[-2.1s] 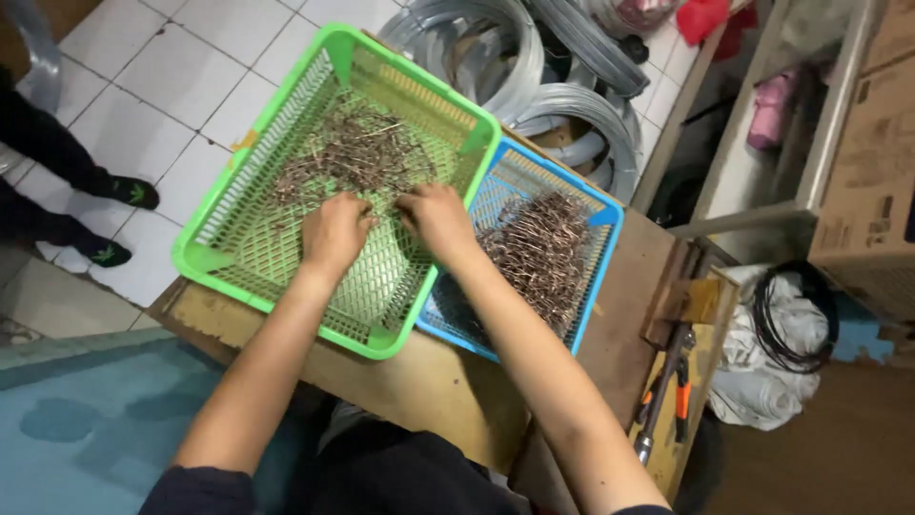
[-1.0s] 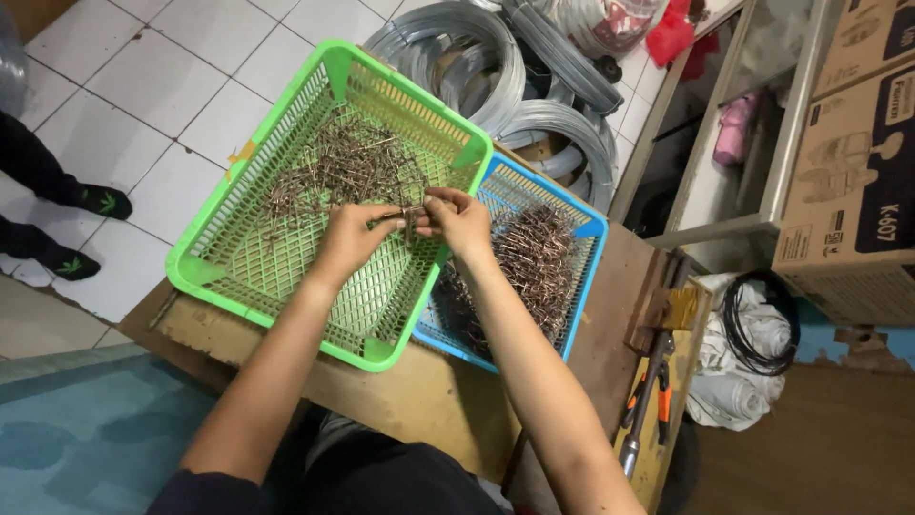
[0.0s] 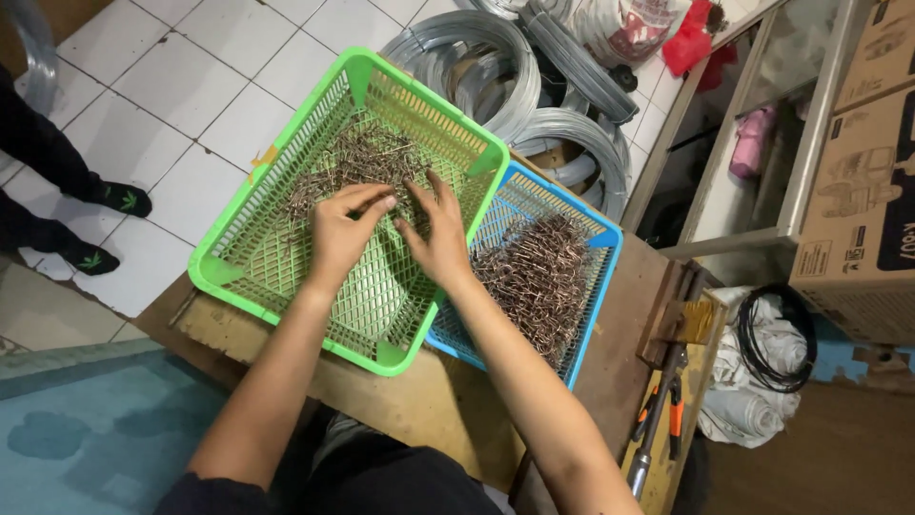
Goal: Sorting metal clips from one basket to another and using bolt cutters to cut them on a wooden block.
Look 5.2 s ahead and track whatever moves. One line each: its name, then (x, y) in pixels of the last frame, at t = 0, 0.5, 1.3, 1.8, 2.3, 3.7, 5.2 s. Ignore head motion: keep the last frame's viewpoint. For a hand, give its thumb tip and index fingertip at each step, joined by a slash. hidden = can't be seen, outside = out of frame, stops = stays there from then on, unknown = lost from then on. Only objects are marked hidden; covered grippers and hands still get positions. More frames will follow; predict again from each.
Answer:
long metal press lever: (655, 412) (655, 412) (655, 412) (661, 428) (711, 444) (702, 445) (677, 431)
copper-colored wire clip: (399, 197) (447, 214) (608, 286) (668, 318) (647, 316) (670, 332) (672, 328)
left hand: (393, 203)/(388, 188) (430, 216)/(429, 204) (582, 280)/(589, 277) (653, 313)/(655, 313) (630, 309)/(632, 302) (666, 329)/(666, 327) (665, 322)/(668, 315)
right hand: (397, 219)/(405, 179) (460, 224)/(466, 196) (630, 295)/(630, 285) (655, 440)/(642, 442) (708, 434)/(684, 450) (700, 442)/(685, 457) (681, 400)/(638, 431)

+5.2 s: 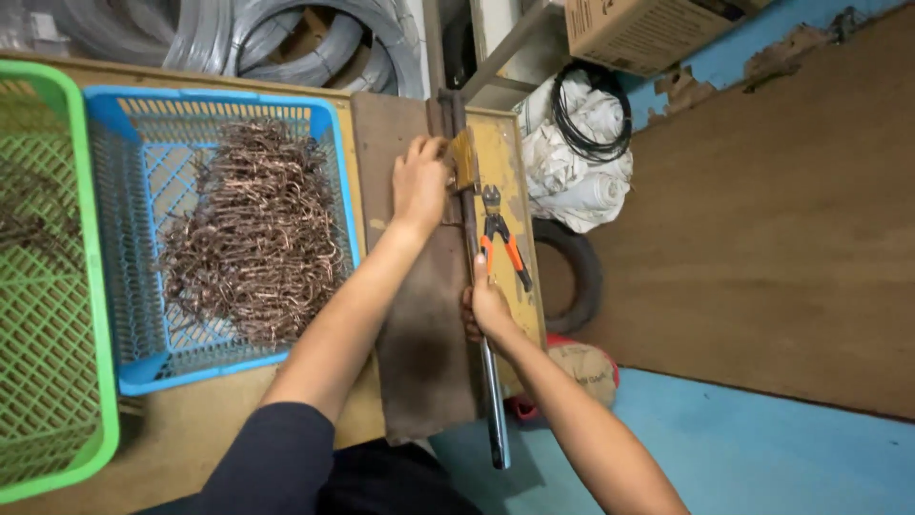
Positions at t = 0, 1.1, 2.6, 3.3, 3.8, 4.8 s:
long metal press lever: (479, 293) (522, 286) (469, 267) stops
copper-colored wire clip: (452, 180) (451, 206) (248, 141) hidden hidden hidden
copper-colored wire clip: hidden hidden hidden hidden outside (77, 234)
left hand: (441, 179)/(441, 168) (451, 210)/(449, 203) (233, 135)/(228, 132) (61, 224)/(65, 210) outside (30, 258)/(36, 236)
right hand: (475, 257)/(459, 308) (547, 229)/(498, 268) (262, 150)/(259, 138) (126, 155)/(118, 147) outside (121, 226)/(131, 211)

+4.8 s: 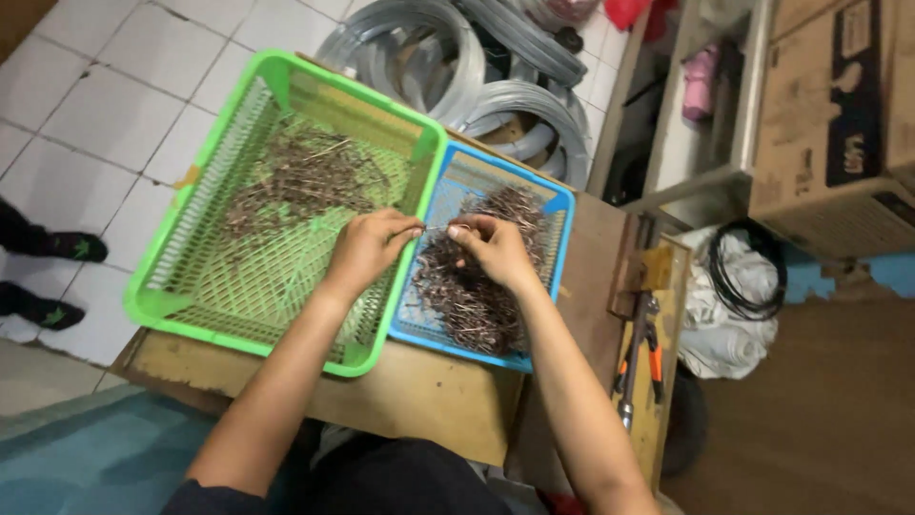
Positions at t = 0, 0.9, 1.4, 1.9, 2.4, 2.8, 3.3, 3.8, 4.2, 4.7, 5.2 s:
long metal press lever: (632, 365) (640, 385) (691, 395) (688, 392) (653, 390) (649, 391) (650, 387) (644, 376) (644, 376) (634, 381) (670, 387)
copper-colored wire clip: (435, 229) (621, 278) (611, 278) (628, 286) (630, 285) (627, 284) (632, 285) hidden hidden hidden (639, 292)
left hand: (417, 233)/(425, 222) (610, 277)/(613, 274) (600, 274)/(604, 272) (620, 285)/(622, 278) (624, 284)/(627, 274) (622, 282)/(625, 274) (633, 283)/(634, 257) (627, 296)/(636, 278) (630, 301)/(642, 285) (648, 287)/(649, 282) (637, 294)/(639, 291)
right hand: (453, 233)/(455, 225) (635, 375)/(622, 391) (689, 388)/(676, 402) (685, 387)/(677, 400) (658, 384)/(642, 395) (657, 381)/(634, 394) (670, 358)/(607, 383) (653, 354)/(608, 396) (655, 355)/(608, 395) (653, 369)/(618, 386) (706, 370)/(663, 385)

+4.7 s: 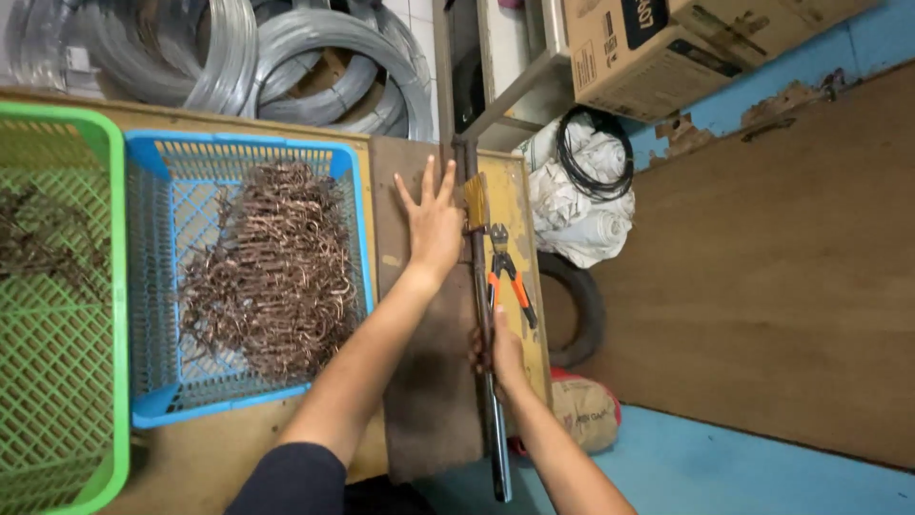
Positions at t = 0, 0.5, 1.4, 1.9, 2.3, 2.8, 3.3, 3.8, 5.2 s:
long metal press lever: (486, 326) (516, 324) (456, 320) stops
copper-colored wire clip: hidden (458, 232) (280, 232) (271, 197) hidden hidden hidden hidden hidden
left hand: (462, 226)/(462, 220) (456, 235)/(459, 231) (266, 235)/(267, 230) (252, 200)/(250, 191) (104, 261)/(117, 244) outside outside outside outside
right hand: (499, 308)/(472, 338) (541, 295)/(509, 324) (351, 251)/(347, 221) (288, 201)/(283, 193) (142, 198)/(131, 193) outside outside outside outside

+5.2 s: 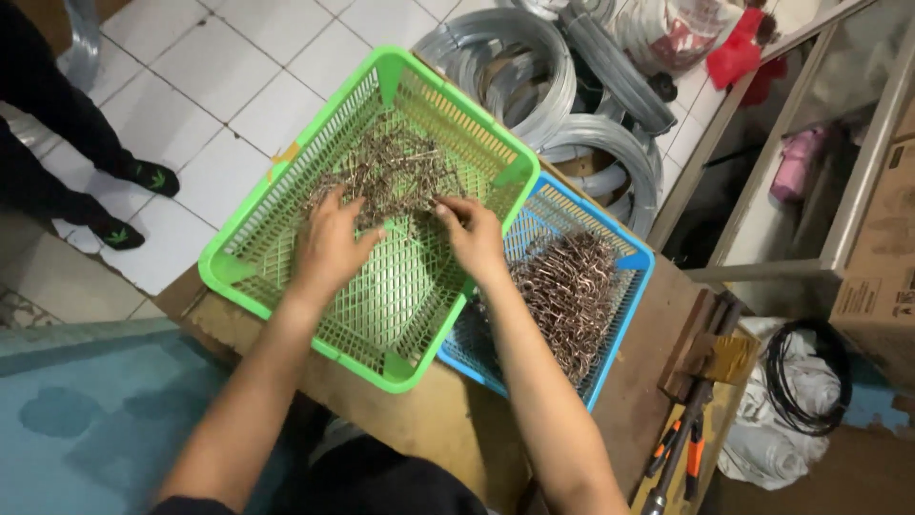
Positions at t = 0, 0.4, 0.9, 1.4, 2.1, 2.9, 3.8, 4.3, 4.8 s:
long metal press lever: (676, 448) (676, 448) (676, 448) (651, 460) (728, 501) (715, 494) (705, 488) (692, 484) (704, 483)
copper-colored wire clip: (427, 209) (488, 227) (645, 311) (701, 357) (698, 361) (690, 358) (697, 365) stops
left hand: (380, 231)/(364, 203) (474, 228)/(483, 216) (626, 304)/(631, 299) (684, 349)/(688, 348) (689, 359)/(691, 356) (681, 353)/(681, 350) (701, 364)/(708, 339) (692, 368)/(695, 352) (697, 365)/(704, 342)
right hand: (438, 209)/(435, 201) (500, 230)/(499, 227) (702, 360)/(706, 354) (659, 492)/(646, 497) (734, 506)/(723, 514) (715, 502)/(701, 505) (701, 493)/(689, 497) (688, 482)/(657, 473) (720, 460)/(652, 487)

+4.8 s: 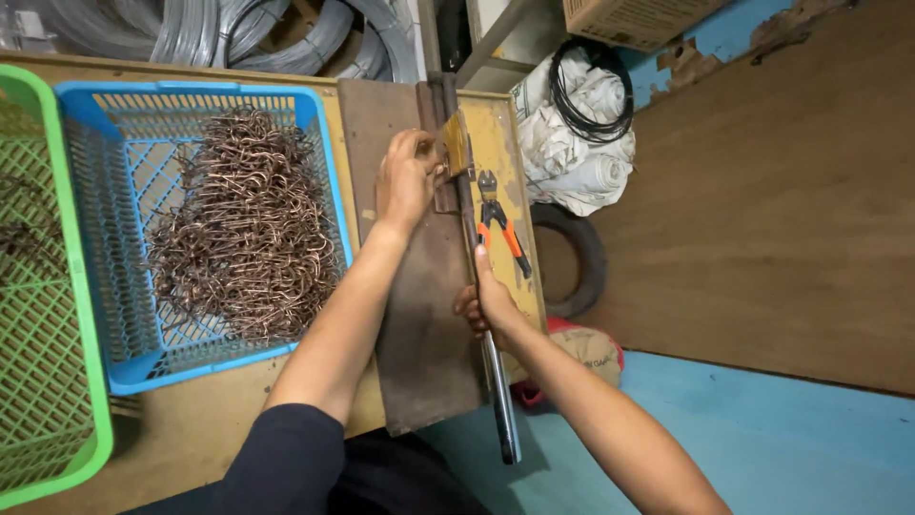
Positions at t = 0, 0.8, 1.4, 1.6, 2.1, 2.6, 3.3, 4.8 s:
long metal press lever: (476, 279) (474, 270) (476, 282) (498, 281) (509, 276) (474, 280) (455, 266) (455, 266)
copper-colored wire clip: (443, 169) (442, 166) (441, 167) (448, 177) (453, 241) (249, 296) (139, 212) hidden
left hand: (442, 168)/(432, 141) (445, 171)/(444, 165) (445, 172)/(445, 166) (442, 178)/(442, 172) (439, 245)/(438, 237) (255, 297)/(257, 294) (129, 233)/(126, 220) outside
right hand: (482, 247)/(454, 312) (474, 251)/(456, 304) (495, 255)/(473, 292) (519, 236)/(484, 276) (537, 241)/(496, 267) (473, 271)/(488, 269) (162, 222)/(159, 211) outside

